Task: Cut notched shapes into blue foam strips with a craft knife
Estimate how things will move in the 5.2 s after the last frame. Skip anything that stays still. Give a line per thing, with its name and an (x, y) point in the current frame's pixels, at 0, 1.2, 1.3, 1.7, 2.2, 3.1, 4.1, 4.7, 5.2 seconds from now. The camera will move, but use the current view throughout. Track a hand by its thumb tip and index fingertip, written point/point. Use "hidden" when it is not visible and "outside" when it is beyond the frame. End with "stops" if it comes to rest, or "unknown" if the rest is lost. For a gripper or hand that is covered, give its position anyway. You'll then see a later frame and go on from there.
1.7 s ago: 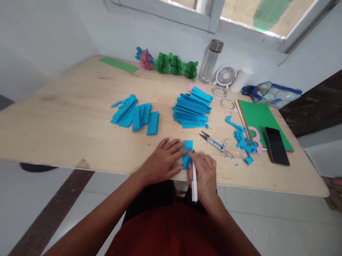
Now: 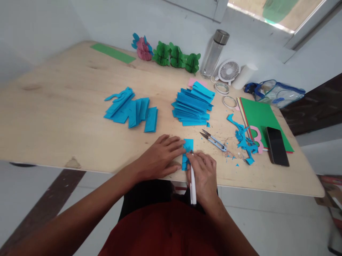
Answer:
white pen: (193, 181) (193, 181) (197, 181) (207, 156) (201, 155) (202, 157) (204, 162) (202, 159) (200, 156)
left hand: (179, 166)/(186, 153) (172, 167)/(184, 155) stops
right hand: (191, 165)/(185, 156) (190, 164)/(184, 155) (191, 163)/(186, 153) (191, 149)/(190, 146) (187, 147)/(187, 148) (188, 148)/(187, 149) (191, 153)/(190, 153) (189, 149)/(187, 150) (187, 147)/(185, 148)

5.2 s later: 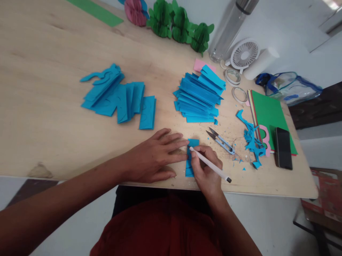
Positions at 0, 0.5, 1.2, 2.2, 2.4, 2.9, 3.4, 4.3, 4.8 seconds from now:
white pen: (210, 164) (217, 167) (214, 170) (215, 171) (216, 170) (214, 169) (214, 167) (218, 168) (217, 166)
right hand: (194, 152)/(192, 153) (200, 157)/(198, 155) (199, 157)/(196, 157) (199, 159)/(197, 159) (198, 159)/(196, 160) (196, 159)/(194, 159) (196, 157)/(194, 159) (200, 157)/(199, 159) (200, 155)/(198, 156)

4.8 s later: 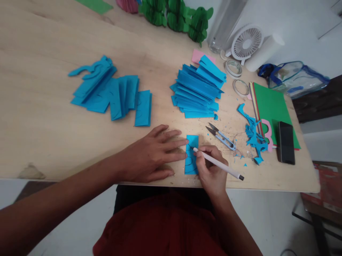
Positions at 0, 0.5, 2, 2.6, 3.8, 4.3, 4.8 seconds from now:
white pen: (217, 163) (215, 160) (205, 178) (203, 175) (237, 190) (238, 191) (235, 187)
blue notched template: (190, 156) (190, 157) (192, 160) (191, 162) (216, 171) (214, 169) (207, 168)
left hand: (174, 172)/(188, 159) (174, 172)/(189, 159) (184, 157)/(184, 157) (184, 162)/(185, 163) (195, 171)/(199, 165) (198, 171)/(200, 164) (196, 172)/(197, 166)
right hand: (200, 152)/(198, 153) (198, 150)/(196, 150) (200, 165)/(196, 153) (201, 164)/(196, 153) (223, 170)/(216, 169) (220, 168)/(213, 167) (215, 165)/(210, 162)

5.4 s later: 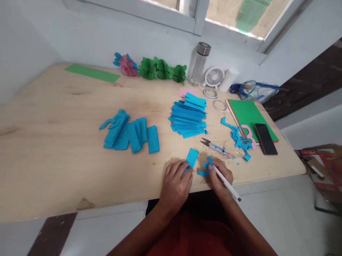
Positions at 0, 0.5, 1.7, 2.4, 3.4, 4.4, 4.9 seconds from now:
white pen: (227, 183) (226, 183) (226, 182) (225, 182) (226, 173) (229, 172) (233, 174)
blue notched template: (206, 169) (206, 170) (207, 172) (207, 172) (208, 165) (211, 165) (213, 165)
folded blue strip: (191, 160) (191, 161) (157, 143) (153, 137) (150, 138) stops
folded blue strip: (193, 133) (193, 133) (193, 133) (193, 133) (193, 133) (197, 145) (196, 157)
left hand: (191, 175)/(194, 173) (189, 173)/(191, 167) (159, 156)/(153, 143) (157, 145)/(157, 144) (186, 143)/(186, 143) (189, 150)/(188, 155) (188, 163)/(186, 157)
right hand: (210, 166)/(207, 166) (210, 167)/(206, 166) (211, 169)/(206, 167) (212, 170)/(206, 169) (212, 161)/(208, 160) (216, 161)/(210, 160) (219, 161)/(213, 162)

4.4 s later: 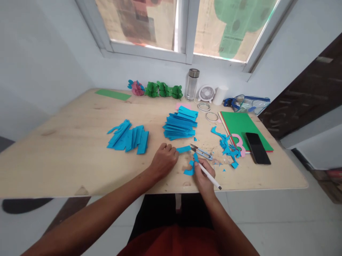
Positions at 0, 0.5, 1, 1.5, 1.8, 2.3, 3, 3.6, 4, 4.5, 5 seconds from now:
white pen: (209, 175) (212, 176) (213, 177) (215, 177) (214, 177) (203, 169) (196, 165) (187, 170) (193, 175) (189, 178) (188, 173)
blue notched template: (192, 167) (193, 167) (195, 167) (195, 166) (195, 166) (185, 166) (180, 160) (180, 162) (181, 164) (180, 166) (179, 162)
folded blue strip: (183, 149) (181, 161) (182, 158) (176, 164) (177, 164) (180, 165) (179, 167) (179, 166) (180, 167) (179, 166) (179, 162)
left hand: (174, 154)/(174, 158) (173, 166)/(171, 161) (171, 165)/(171, 171) (167, 166)/(170, 166) (172, 172)/(178, 165) (175, 173)/(181, 165) (173, 173)/(180, 167) (174, 172)/(179, 168) (174, 172)/(179, 168) (174, 172)/(180, 166) (177, 172)/(180, 162)
right hand: (195, 163)/(193, 163) (197, 163)/(194, 165) (199, 163)/(196, 164) (199, 162)/(197, 163) (199, 162)/(197, 164) (188, 160)/(185, 163) (183, 159)/(181, 163) (184, 161)/(183, 158) (187, 167)/(186, 157) (184, 173)/(178, 161) (184, 169)/(178, 158)

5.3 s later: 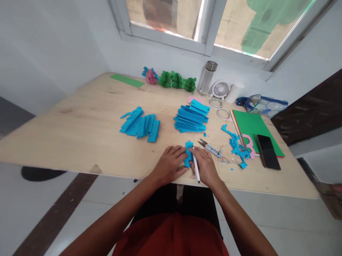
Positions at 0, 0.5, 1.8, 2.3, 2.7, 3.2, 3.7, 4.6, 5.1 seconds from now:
left hand: (186, 167)/(189, 157) (185, 164)/(188, 153) (184, 163)/(187, 153) (183, 162)/(188, 151) (180, 160)/(187, 152) stops

